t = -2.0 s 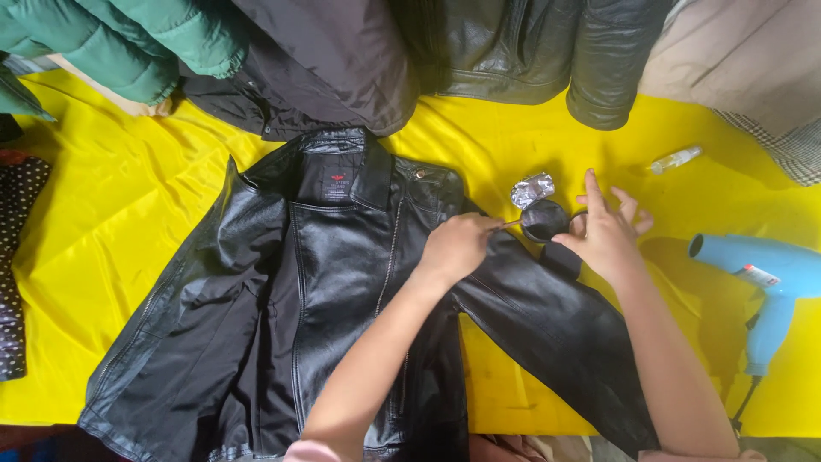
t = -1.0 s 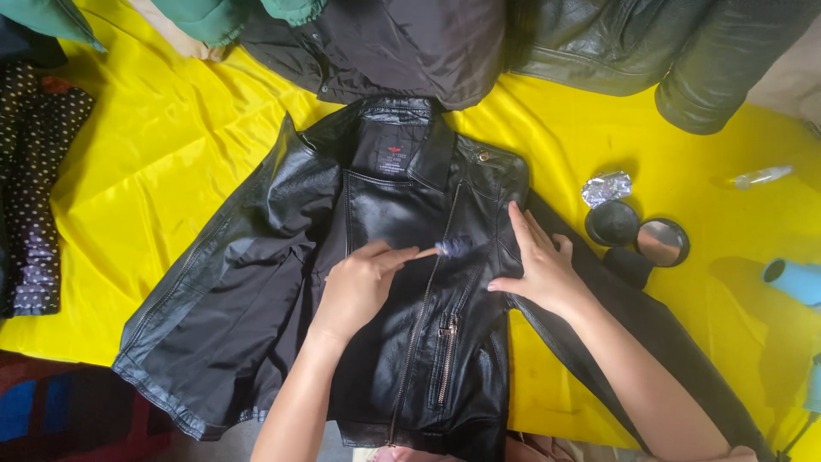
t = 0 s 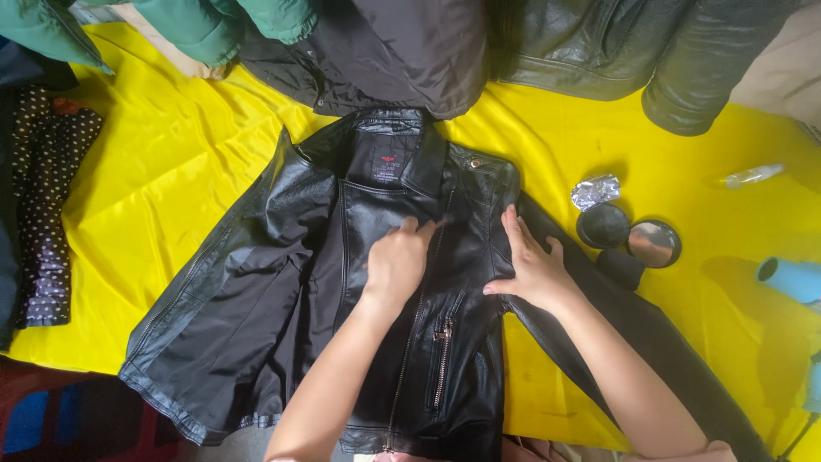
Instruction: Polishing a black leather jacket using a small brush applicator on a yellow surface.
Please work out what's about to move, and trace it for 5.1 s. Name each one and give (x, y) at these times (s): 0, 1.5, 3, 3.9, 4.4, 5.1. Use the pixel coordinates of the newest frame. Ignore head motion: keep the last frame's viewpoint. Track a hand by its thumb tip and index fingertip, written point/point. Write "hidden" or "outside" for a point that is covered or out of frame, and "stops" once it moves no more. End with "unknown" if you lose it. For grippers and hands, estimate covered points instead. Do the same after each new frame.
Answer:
small wooden-handled applicator brush: (434, 227) (438, 220) (445, 223) (449, 295) (457, 309) (405, 272)
left hand: (421, 239)/(431, 229) (422, 229)/(433, 224) (430, 244)/(441, 226) (444, 298)/(454, 300) (432, 321)/(452, 318) (388, 275)/(399, 274)
right hand: (484, 288)/(506, 208) (485, 288)/(513, 208) (486, 288)/(516, 209) (505, 294)/(518, 210) stops

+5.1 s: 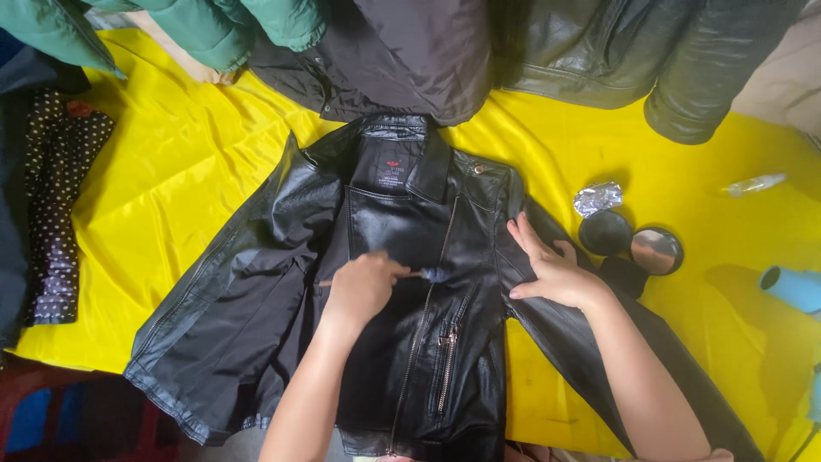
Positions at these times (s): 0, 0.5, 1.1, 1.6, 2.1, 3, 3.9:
small wooden-handled applicator brush: (408, 275) (425, 271) (444, 272) (463, 227) (422, 225) (445, 232) (454, 279)
left hand: (391, 276)/(402, 276) (414, 272)/(424, 277) (432, 271)/(441, 279) (455, 240)/(465, 230) (411, 246)/(419, 226) (427, 244)/(449, 235) (433, 276)/(448, 282)
right hand: (509, 298)/(519, 217) (511, 297)/(519, 217) (510, 296)/(519, 216) (509, 295)/(519, 216) (500, 283)/(522, 204) (540, 224)/(517, 191) (529, 205)/(509, 204)

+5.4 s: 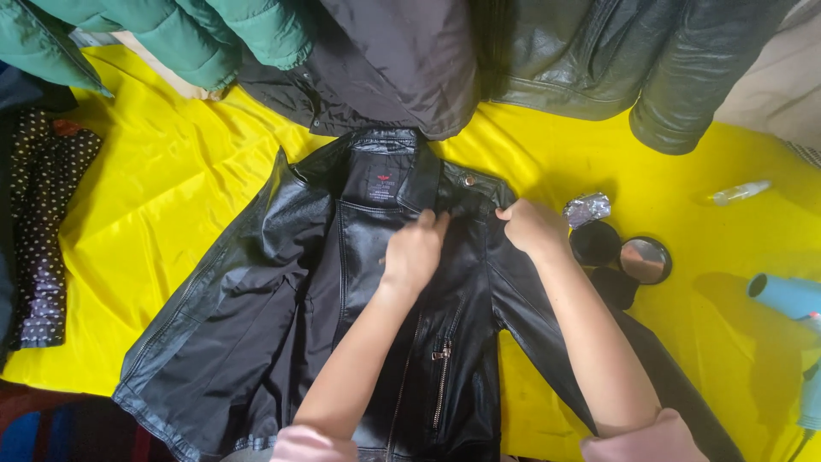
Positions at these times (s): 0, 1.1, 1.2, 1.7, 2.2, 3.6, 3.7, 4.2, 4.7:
small wooden-handled applicator brush: (440, 221) (419, 247) (416, 224) (435, 222) (441, 234) (385, 333) (385, 334) (396, 336) (437, 291)
left hand: (433, 233)/(446, 218) (408, 249)/(416, 247) (406, 236)/(419, 225) (424, 231)/(433, 223) (430, 247)/(444, 235) (373, 366)/(376, 337) (375, 366)/(377, 337) (383, 371)/(389, 340) (412, 311)/(435, 295)
right hand: (506, 219)/(508, 215) (509, 219)/(500, 216) (509, 219)/(500, 215) (503, 221)/(500, 218) (505, 222)/(503, 218) (502, 411)/(510, 421) (501, 412)/(508, 424) (541, 399)/(530, 385) (479, 326)/(474, 310)

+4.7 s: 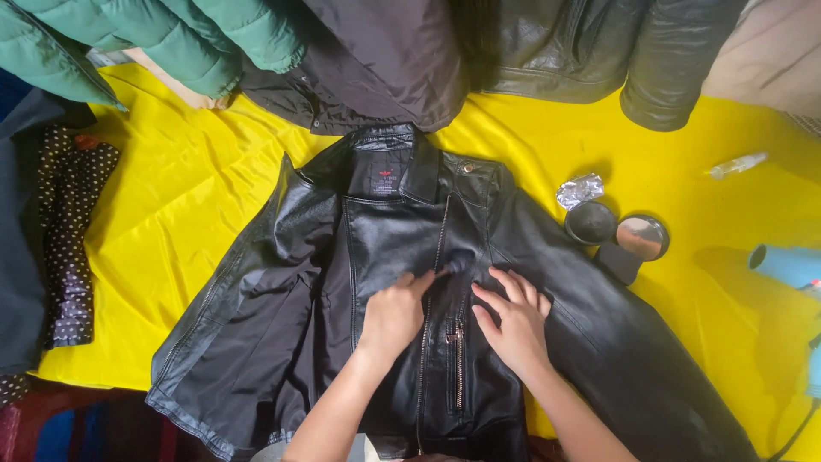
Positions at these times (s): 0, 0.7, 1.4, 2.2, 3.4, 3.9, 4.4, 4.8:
small wooden-handled applicator brush: (435, 275) (442, 243) (461, 267) (451, 232) (421, 250) (407, 284) (426, 281) (440, 244)
left hand: (411, 294)/(433, 278) (425, 263)/(438, 237) (436, 287)/(459, 265) (429, 248)/(449, 230) (393, 258)/(412, 246) (385, 284)/(407, 282) (391, 283)/(425, 278) (415, 252)/(436, 238)

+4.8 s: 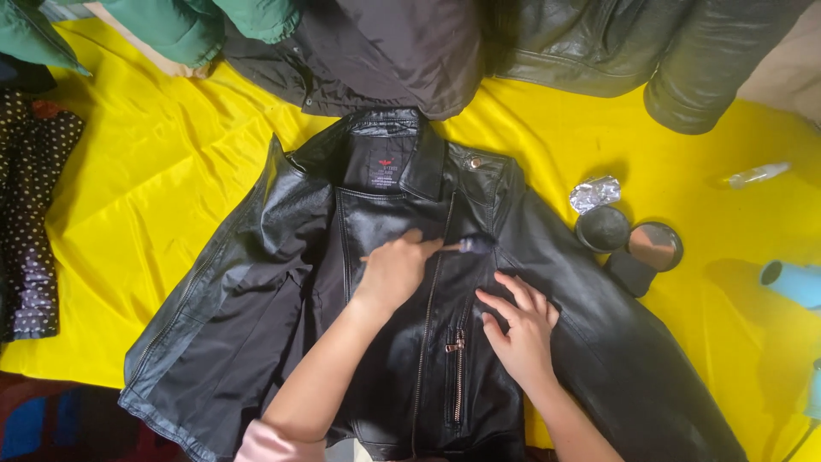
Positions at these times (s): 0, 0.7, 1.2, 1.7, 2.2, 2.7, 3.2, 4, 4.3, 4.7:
small wooden-handled applicator brush: (444, 248) (422, 259) (447, 227) (447, 238) (379, 295) (397, 319) (404, 330) (397, 314) (396, 317) (401, 299)
left hand: (417, 255)/(440, 240) (397, 268)/(417, 249) (425, 237)/(439, 230) (426, 245)/(435, 248) (356, 306)/(370, 288) (381, 328)/(396, 317) (381, 330)/(401, 331) (381, 313)/(395, 318) (380, 315)/(393, 324) (385, 299)/(396, 304)
right hand: (487, 316)/(477, 297) (488, 317)/(478, 299) (490, 318)/(478, 300) (489, 318)/(477, 300) (490, 318)/(477, 299) (492, 324)/(455, 329) (494, 324)/(458, 333) stops

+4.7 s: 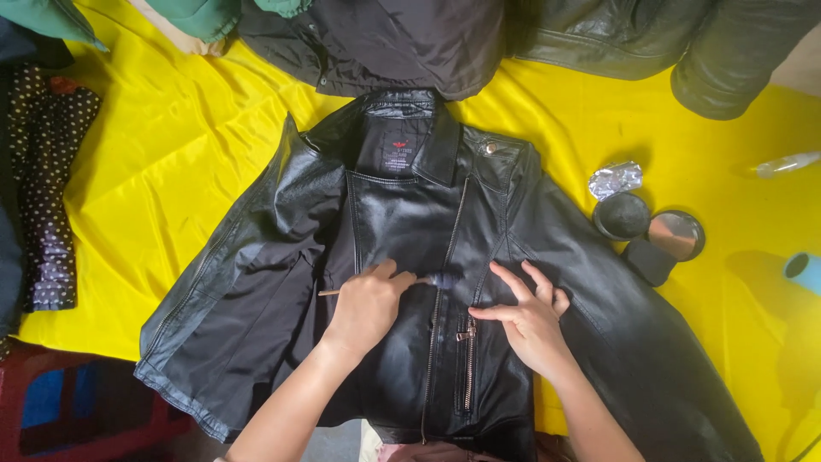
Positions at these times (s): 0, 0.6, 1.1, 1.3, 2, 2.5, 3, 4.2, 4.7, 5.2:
small wooden-handled applicator brush: (413, 281) (415, 295) (439, 287) (432, 314) (437, 291) (391, 253) (425, 283) (450, 197) (384, 277) (382, 281)
light blue hair dryer: (807, 272) (807, 272) (807, 272) (807, 272) (807, 272) (807, 272) (807, 272) (807, 272) (807, 272) outside
left hand: (397, 280)/(407, 286) (399, 290)/(413, 297) (425, 294)/(442, 285) (404, 322)/(436, 308) (427, 295)/(443, 289) (379, 268)/(393, 255) (415, 284)/(430, 279) (431, 219)/(454, 195) (369, 303)/(375, 279) (366, 306)/(371, 282)
right hand: (505, 312)/(473, 320) (506, 313)/(474, 319) (506, 312)/(476, 322) (508, 312)/(478, 330) (507, 313)/(480, 330) (507, 315)/(481, 330) (507, 314)/(481, 329) (515, 319)/(490, 317) outside outside

